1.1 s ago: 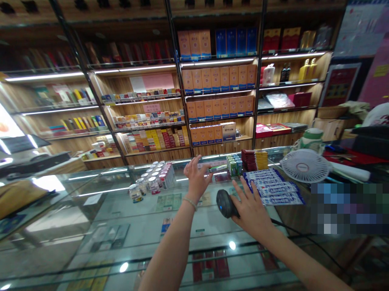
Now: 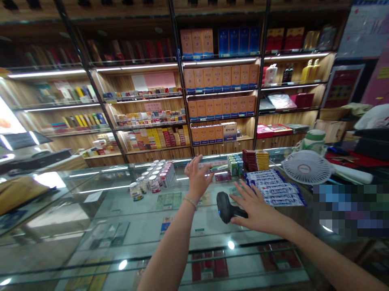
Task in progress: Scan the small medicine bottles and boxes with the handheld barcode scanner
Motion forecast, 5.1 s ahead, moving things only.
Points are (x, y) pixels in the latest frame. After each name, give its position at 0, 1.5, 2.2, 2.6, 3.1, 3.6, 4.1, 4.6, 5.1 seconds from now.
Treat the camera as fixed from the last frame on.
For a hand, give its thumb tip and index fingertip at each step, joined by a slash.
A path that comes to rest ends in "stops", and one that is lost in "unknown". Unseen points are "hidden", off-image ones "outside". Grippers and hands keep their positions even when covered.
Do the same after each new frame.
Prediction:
small green pack: (218, 168) (219, 170) (228, 174) (235, 170) stops
left hand: (211, 173)/(211, 168) (218, 177)/(214, 174) (228, 183)/(225, 175) (227, 174)/(227, 164) (232, 171)/(232, 164) stops
right hand: (231, 220)/(230, 197) (226, 172)/(222, 170) (233, 170)/(231, 168) (239, 167)/(238, 165) stops

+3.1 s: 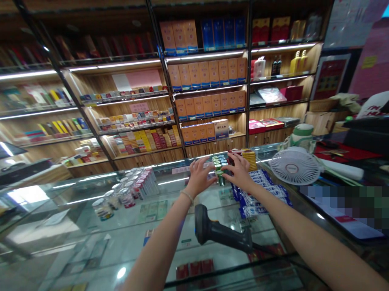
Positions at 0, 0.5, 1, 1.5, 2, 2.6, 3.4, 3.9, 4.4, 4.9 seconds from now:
left hand: (215, 178)/(214, 170) (216, 178)/(216, 170) (216, 177)/(216, 170) (216, 175)/(215, 169) (216, 175)/(216, 169) (216, 176)/(213, 159) (198, 170)/(194, 155) (164, 178)/(160, 162) (127, 187)/(125, 174) (114, 194)/(116, 183)
right hand: (223, 173)/(222, 171) (224, 174)/(223, 168) (224, 173)/(223, 169) (225, 173)/(223, 168) (225, 173)/(223, 168) (223, 175)/(222, 159) (216, 168)/(213, 154) (186, 176)/(184, 160) (157, 184)/(154, 168) (141, 192)/(137, 176)

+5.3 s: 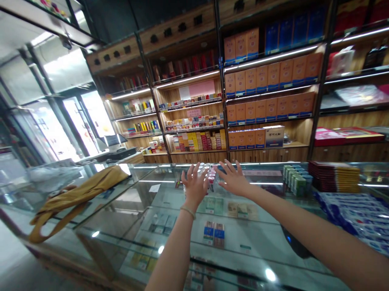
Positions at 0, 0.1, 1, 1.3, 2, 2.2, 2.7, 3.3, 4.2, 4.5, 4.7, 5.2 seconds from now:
small pink and white pack: hidden hidden (213, 181) (214, 180) (235, 175) (244, 172) (275, 171) (286, 174) (284, 179) (282, 180) (281, 180) (278, 180)
left hand: (207, 179)/(208, 170) (207, 181)/(208, 172) (210, 185)/(211, 182) (212, 185)/(212, 183) (233, 175)/(231, 172) (245, 173)/(243, 170) (274, 175)/(272, 170) (280, 176)/(278, 172) (276, 182)/(275, 178) (275, 183)/(274, 179) (272, 183)/(271, 179) (267, 183)/(267, 178)
right hand: (219, 183)/(214, 169) (219, 185)/(214, 172) (216, 182)/(215, 179) (216, 183)/(216, 181) (237, 172)/(237, 171) (250, 171)/(249, 168) (281, 173)/(279, 168) (295, 174)/(290, 171) (300, 180)/(297, 176) (298, 182)/(296, 177) (297, 181)/(294, 175) (304, 199)/(296, 187)

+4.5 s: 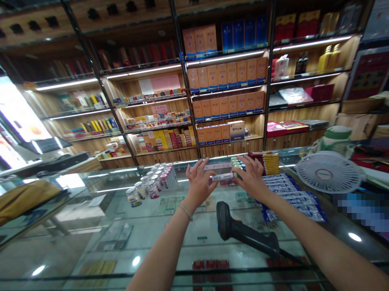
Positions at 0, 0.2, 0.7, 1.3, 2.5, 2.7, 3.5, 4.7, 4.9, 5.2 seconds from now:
black handheld barcode scanner: (242, 232) (242, 232) (242, 232) (236, 223) (241, 215) (240, 213) (236, 228) (240, 233) stops
small pink and white pack: (222, 176) (221, 177) (218, 177) (216, 177) (214, 175) (214, 175) (214, 175) (210, 172) stops
left hand: (216, 181)/(215, 177) (213, 181)/(212, 177) (210, 181)/(209, 176) stops
right hand: (234, 177)/(233, 173) (233, 176)/(231, 171) (229, 193)/(227, 183) (232, 231)/(234, 220) (246, 227)/(238, 206) (246, 225)/(237, 208) (234, 251)/(231, 223) (225, 178)/(220, 168) (221, 176)/(216, 168) (215, 172)/(214, 168)

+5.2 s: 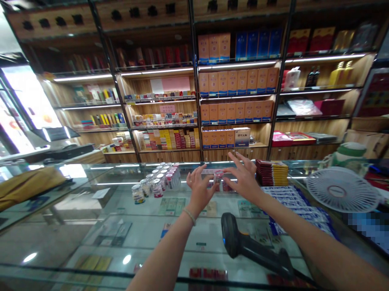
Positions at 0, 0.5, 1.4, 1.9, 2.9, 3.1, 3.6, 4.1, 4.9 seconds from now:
small pink and white pack: (218, 176) (226, 163) (231, 173) stops
left hand: (217, 183)/(215, 179) (227, 171)/(224, 168) (230, 176)/(230, 175) (230, 175)/(228, 164) (228, 173)/(230, 164) (229, 172)/(230, 164) (229, 173)/(231, 163) (226, 171)/(225, 156) (184, 164)/(181, 155)
right hand: (224, 176)/(223, 172) (231, 157)/(231, 157) (234, 165)/(233, 166) (236, 163)/(234, 165) (235, 167)/(233, 165) (235, 167)/(234, 164) (235, 166)/(234, 163) (234, 165)/(232, 152) (222, 168)/(218, 156)

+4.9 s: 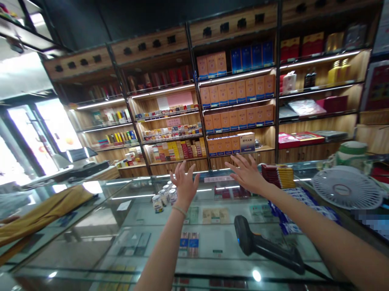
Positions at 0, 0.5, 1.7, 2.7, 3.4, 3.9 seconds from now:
small pink and white pack: hidden hidden (185, 191) (189, 188) (221, 180) (237, 181)
left hand: (197, 173)/(194, 166) (180, 180)/(177, 173) (179, 195)/(183, 189) (188, 190)/(188, 189) (218, 188)/(218, 184) (231, 185)/(229, 181)
right hand: (231, 174)/(226, 164) (217, 179)/(212, 169) (188, 194)/(184, 188) (192, 185)/(193, 185) (227, 174)/(226, 173) (248, 181)/(246, 177)

